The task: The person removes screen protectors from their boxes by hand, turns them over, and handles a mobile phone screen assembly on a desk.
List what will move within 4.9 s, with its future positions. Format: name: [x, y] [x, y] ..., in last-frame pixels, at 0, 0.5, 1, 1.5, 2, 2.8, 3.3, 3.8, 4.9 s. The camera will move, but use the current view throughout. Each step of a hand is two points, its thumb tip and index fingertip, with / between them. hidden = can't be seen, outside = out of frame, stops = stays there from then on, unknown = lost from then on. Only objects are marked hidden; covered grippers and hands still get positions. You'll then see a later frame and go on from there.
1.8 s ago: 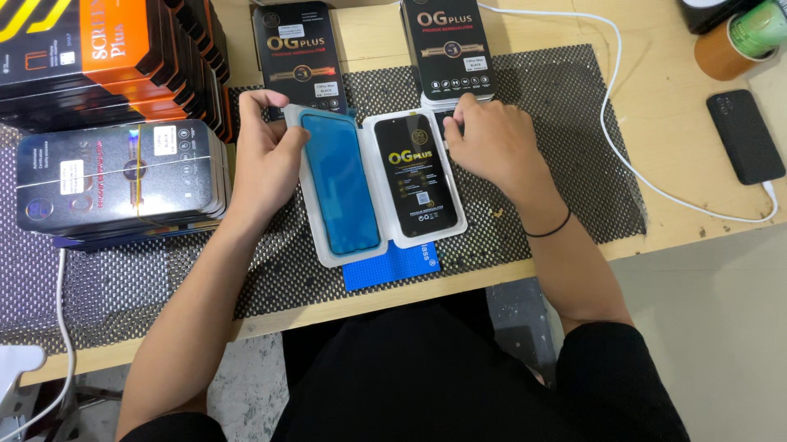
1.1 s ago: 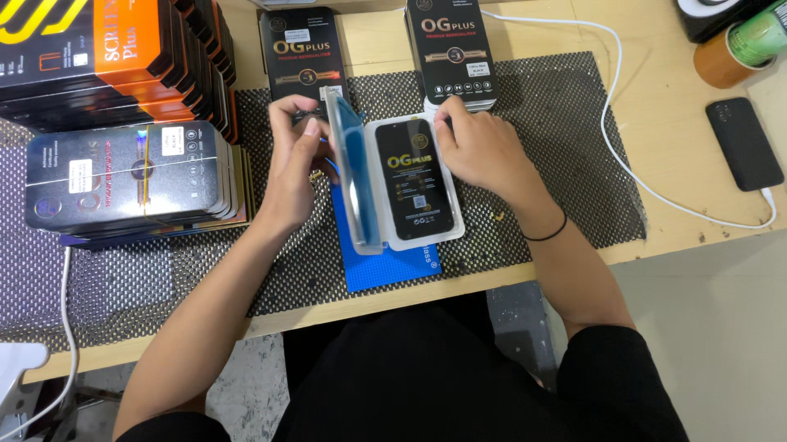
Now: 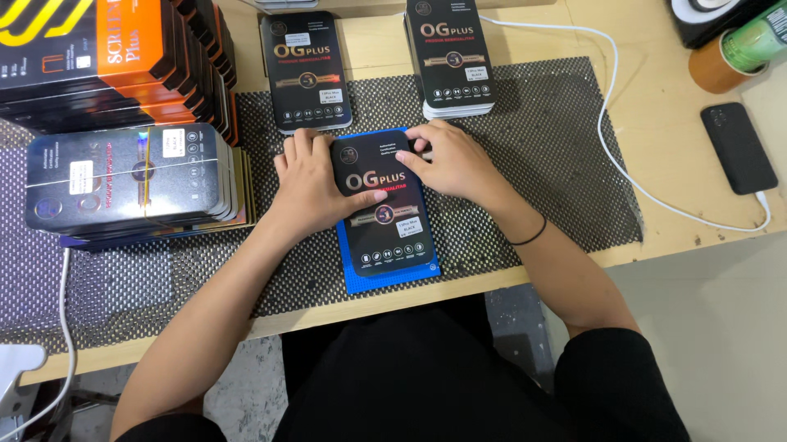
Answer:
black OG Plus screen protector box: [381, 203] [380, 193] [349, 161] [340, 139] [347, 123] [311, 82] [308, 70] stops
black OG Plus screen protector box: [450, 52] [450, 52] [450, 52] [450, 52] [450, 52] [450, 52] [450, 52] [450, 52] [380, 80]
left hand: [384, 200]/[329, 143] [363, 158]/[337, 120] [305, 112]/[301, 99] [283, 106]/[291, 102] [332, 135]/[301, 102] [335, 148]/[341, 112] [318, 134]/[336, 93] [309, 136]/[332, 90] [311, 123]/[314, 82]
right hand: [404, 158]/[408, 138] [402, 138]/[402, 130] [389, 186]/[383, 179] [388, 185]/[385, 182] [386, 168]/[383, 168] [401, 131]/[394, 123] [400, 133]/[390, 134] [414, 120]/[403, 122] [419, 135]/[382, 125]

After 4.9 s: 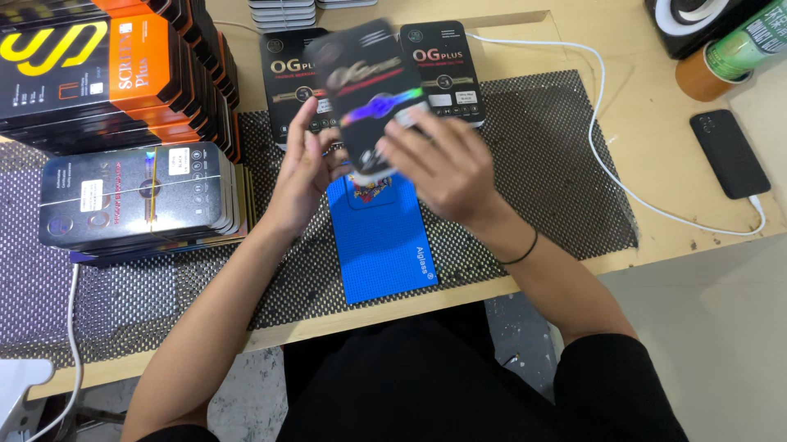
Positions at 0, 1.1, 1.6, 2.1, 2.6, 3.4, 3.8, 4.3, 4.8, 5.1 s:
black OG Plus screen protector box: [373, 98] [370, 219] [368, 228] [366, 226] [363, 225] [338, 232] [337, 234] [368, 223] [385, 219] [428, 209]
translucent blue plastic sheet: hidden hidden hidden hidden hidden [372, 227] [372, 230] [428, 213] [447, 210] [488, 186]
left hand: [308, 140]/[311, 101] [422, 252]/[428, 224] [423, 242]/[408, 240] [420, 234]/[405, 235] [417, 232]/[401, 235] [297, 126]/[295, 172] [284, 129]/[276, 142] [289, 145]/[299, 133] [308, 142]/[312, 136] [337, 155]/[342, 147]
right hand: [411, 149]/[375, 141] [404, 165]/[386, 148] [407, 192]/[399, 175] [409, 191]/[398, 172] [406, 201]/[421, 197] [387, 188]/[400, 169] [380, 191]/[380, 165] [412, 157]/[416, 155] [417, 159]/[433, 150] [447, 132]/[461, 127]

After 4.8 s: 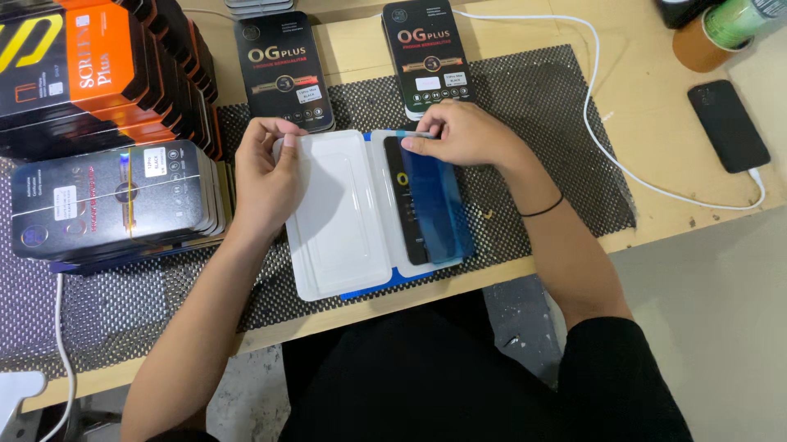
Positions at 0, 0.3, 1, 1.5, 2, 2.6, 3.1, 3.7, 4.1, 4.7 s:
black OG Plus screen protector box: [375, 211] [419, 198] [493, 178] [495, 186] [487, 186] [486, 186] [485, 184] [484, 183] [484, 183] [500, 178]
translucent blue plastic sheet: [438, 199] [479, 173] [551, 163] [549, 165] [550, 170] [546, 171] [538, 168] [527, 154] [564, 138] [557, 121]
black glass screen protector: [416, 200] [416, 200] [416, 200] [416, 200] [532, 170] [532, 169] [532, 167] [526, 164] [524, 162] [527, 136]
clear film with OG Plus print: [416, 200] [416, 200] [416, 200] [416, 200] [532, 170] [532, 169] [532, 167] [526, 164] [524, 162] [527, 136]
left hand: [289, 135]/[293, 129] [321, 147]/[326, 139] [437, 122]/[423, 114] [436, 145]/[422, 112] [497, 194]/[487, 150] [502, 196]/[478, 148] [502, 196]/[476, 150] [502, 197]/[476, 149] [501, 196]/[476, 148] [511, 191]/[491, 139]
right hand: [405, 148]/[421, 137] [434, 117]/[449, 112] [519, 116]/[537, 107] [512, 121]/[517, 101] [511, 127]/[502, 115] [503, 113]/[507, 121] [482, 117]/[511, 115] [491, 117]/[508, 122] [515, 110]/[500, 112] [536, 80]/[523, 78]

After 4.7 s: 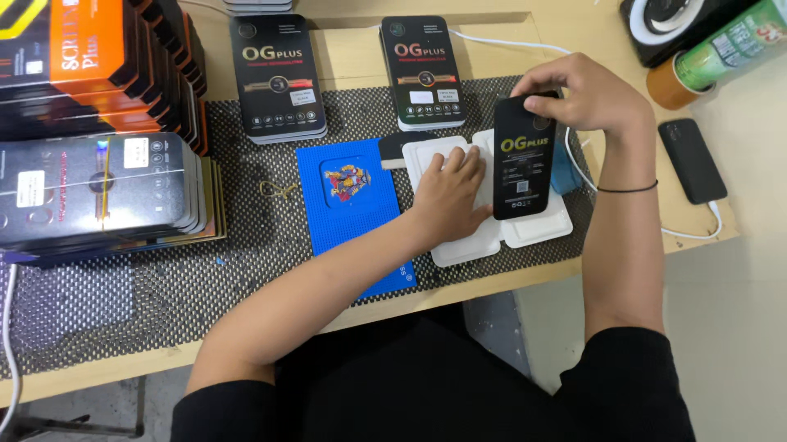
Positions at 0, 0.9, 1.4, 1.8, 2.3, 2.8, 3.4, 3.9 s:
black glass screen protector: [524, 156] [374, 163] [347, 191] [362, 203] [352, 203] stops
clear film with OG Plus print: [524, 156] [374, 163] [347, 191] [362, 203] [352, 203] [350, 203] [349, 205] [380, 236]
left hand: [496, 207]/[481, 156] [348, 161]/[342, 156] [323, 184]/[329, 179] [343, 199]/[343, 192] [332, 204]/[324, 185] [333, 209]/[314, 177] [409, 331]/[383, 254] [408, 308]/[383, 263]
right hand: [527, 103]/[515, 100] [408, 87]/[390, 65] [399, 168]/[391, 152] [386, 159]/[375, 121] [363, 142]/[358, 137] [360, 146]/[364, 144] [352, 164]/[362, 167] [423, 250]/[421, 249]

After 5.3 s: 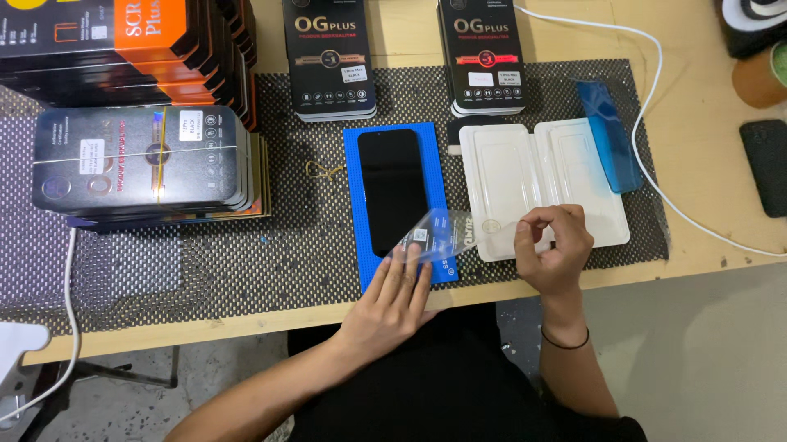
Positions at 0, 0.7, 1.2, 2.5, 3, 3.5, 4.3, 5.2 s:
clear film with OG Plus print: [453, 233] [398, 230] [355, 247] [349, 259] [387, 219] [394, 191] [407, 193] [398, 194]
black squeegee with pale edge: [465, 130] [465, 130] [465, 130] [465, 130] [465, 130] [465, 130] [465, 130] [457, 151]
left hand: [443, 303]/[428, 264] [435, 302]/[423, 272] [417, 271]/[401, 250] [422, 301]/[429, 267] [443, 313]/[426, 264] [441, 308]/[427, 266] [413, 234]/[404, 200] [388, 144]/[383, 127]
right hand: [523, 221]/[520, 226] [398, 278]/[403, 276] [342, 270]/[368, 241] [371, 298]/[371, 287] [430, 185]/[437, 192] [488, 202]/[488, 202] [581, 179]/[588, 167] [466, 146]/[452, 135]

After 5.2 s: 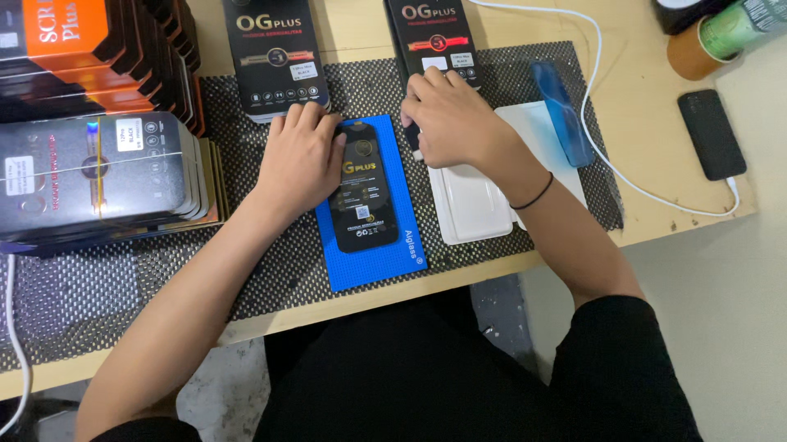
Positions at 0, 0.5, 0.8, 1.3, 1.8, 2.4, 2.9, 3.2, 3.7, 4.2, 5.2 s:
black squeegee with pale edge: [416, 140] [418, 145] [419, 149] [422, 157] [361, 243] [383, 254] [382, 253] [367, 256] [356, 249] [348, 201] [335, 134]
left hand: [345, 138]/[338, 121] [366, 130]/[348, 128] [361, 134]/[351, 126] [363, 127]/[351, 123] [362, 129]/[352, 125] [362, 124]/[348, 112] [360, 117]/[350, 110] [361, 119]/[351, 112] [361, 126]/[352, 114] [361, 124]/[351, 112] [294, 165]/[310, 132]
right hand: [423, 135]/[410, 124] [420, 147]/[430, 156] [432, 155]/[442, 161] [406, 158]/[417, 165] [346, 259]/[359, 248] [398, 258]/[384, 256] [388, 253]/[379, 254] [372, 260]/[366, 257] [367, 250]/[353, 250] [358, 192]/[360, 204] [345, 132]/[335, 135]

